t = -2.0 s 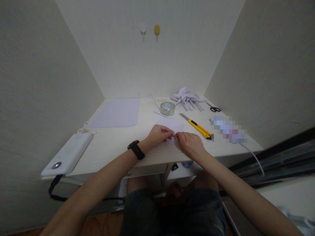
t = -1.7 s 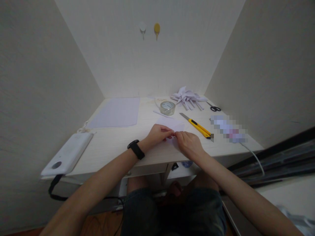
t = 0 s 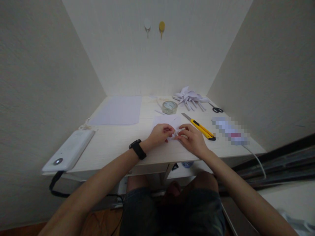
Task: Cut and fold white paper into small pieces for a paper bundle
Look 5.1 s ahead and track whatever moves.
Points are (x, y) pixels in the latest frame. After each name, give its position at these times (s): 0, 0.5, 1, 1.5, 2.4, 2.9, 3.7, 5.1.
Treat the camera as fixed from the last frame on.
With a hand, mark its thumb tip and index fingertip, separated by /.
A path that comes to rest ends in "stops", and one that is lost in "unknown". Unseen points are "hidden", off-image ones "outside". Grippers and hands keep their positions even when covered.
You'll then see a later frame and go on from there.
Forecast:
white paper pinwheel: (174, 129) (174, 131) (175, 130) (174, 132) (171, 137) (174, 139) stops
left hand: (174, 133)/(174, 133) (174, 136)/(176, 136) (177, 137)/(175, 134) (172, 129)/(172, 126) (173, 125)/(176, 125) (172, 135)/(175, 133) (174, 139)/(177, 136) (174, 139)/(178, 136)
right hand: (176, 136)/(178, 137) (175, 138)/(179, 134) (175, 139)/(178, 133) (177, 141)/(176, 135) (178, 146)/(179, 135) stops

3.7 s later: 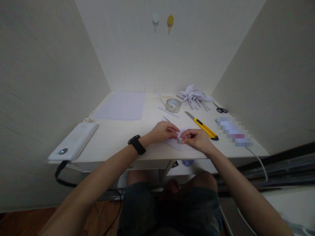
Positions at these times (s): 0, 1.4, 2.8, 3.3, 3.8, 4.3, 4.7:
left hand: (177, 136)/(179, 133) (177, 136)/(181, 133) (178, 137)/(181, 134) (178, 136)/(177, 130) (177, 134)/(173, 127) stops

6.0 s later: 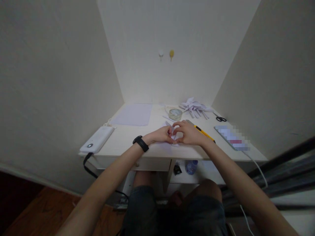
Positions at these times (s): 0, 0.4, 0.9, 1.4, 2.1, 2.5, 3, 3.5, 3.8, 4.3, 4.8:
white paper pinwheel: (174, 136) (171, 136) (166, 131) (166, 133) (166, 133) (166, 133) (168, 132) (170, 129) stops
left hand: (175, 144)/(171, 135) (172, 142)/(168, 134) (164, 119)/(163, 117) (165, 125)/(168, 124) (167, 126)/(167, 125) (168, 123)/(167, 124) (171, 124)/(170, 124) (171, 125)/(172, 121) (171, 126)/(173, 121) stops
right hand: (174, 143)/(173, 136) (174, 145)/(173, 140) (175, 140)/(174, 136) (173, 137)/(171, 136) (173, 138)/(172, 135) (174, 137)/(172, 134) (173, 136)/(172, 132) (172, 131)/(172, 127) stops

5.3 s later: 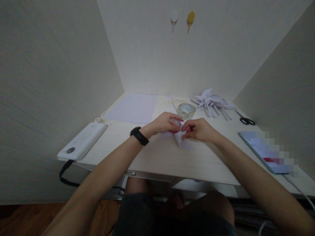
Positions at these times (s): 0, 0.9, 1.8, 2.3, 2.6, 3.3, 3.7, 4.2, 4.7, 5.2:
left hand: (180, 131)/(184, 123) (180, 132)/(184, 114) (178, 129)/(181, 120) (178, 131)/(184, 121) (177, 128)/(178, 117) (179, 129)/(181, 127) stops
right hand: (181, 137)/(182, 133) (183, 138)/(181, 130) (185, 135)/(182, 130) (184, 136)/(182, 132) (183, 134)/(179, 125) (181, 131)/(180, 126) (180, 132)/(179, 129) (182, 138)/(179, 132) (181, 133)/(180, 130) (182, 133)/(182, 129)

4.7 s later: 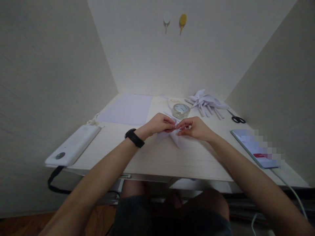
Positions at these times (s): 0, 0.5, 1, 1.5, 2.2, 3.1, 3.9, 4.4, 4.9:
white paper pinwheel: (176, 132) (175, 133) (175, 132) (176, 132) (177, 134) (182, 136) (179, 136) (172, 130) (170, 135)
left hand: (175, 128)/(176, 128) (175, 128)/(175, 130) (174, 129)/(175, 131) (173, 129)/(176, 130) (175, 131)/(176, 127) (178, 137)/(180, 125) (178, 134)/(176, 124) (170, 119)/(168, 117) (166, 126)/(167, 124)
right hand: (176, 134)/(175, 130) (177, 133)/(177, 130) (178, 133)/(173, 122) (179, 133)/(174, 128) (181, 134)/(182, 131) (178, 132)/(183, 130) (180, 133)/(180, 131) (178, 130)/(177, 129) (177, 134)/(174, 133)

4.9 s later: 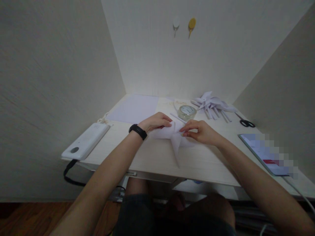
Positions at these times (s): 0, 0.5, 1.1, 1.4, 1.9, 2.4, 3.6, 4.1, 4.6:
white paper pinwheel: (176, 136) (174, 136) (176, 134) (178, 131) (178, 128) stops
right hand: (183, 135)/(179, 134) (179, 140)/(177, 137) (180, 134)/(177, 132) (181, 131)/(179, 130) (182, 128)/(182, 126) (183, 127)/(180, 126) (182, 124)/(186, 120) (182, 123)/(184, 119) (182, 122)/(184, 117)

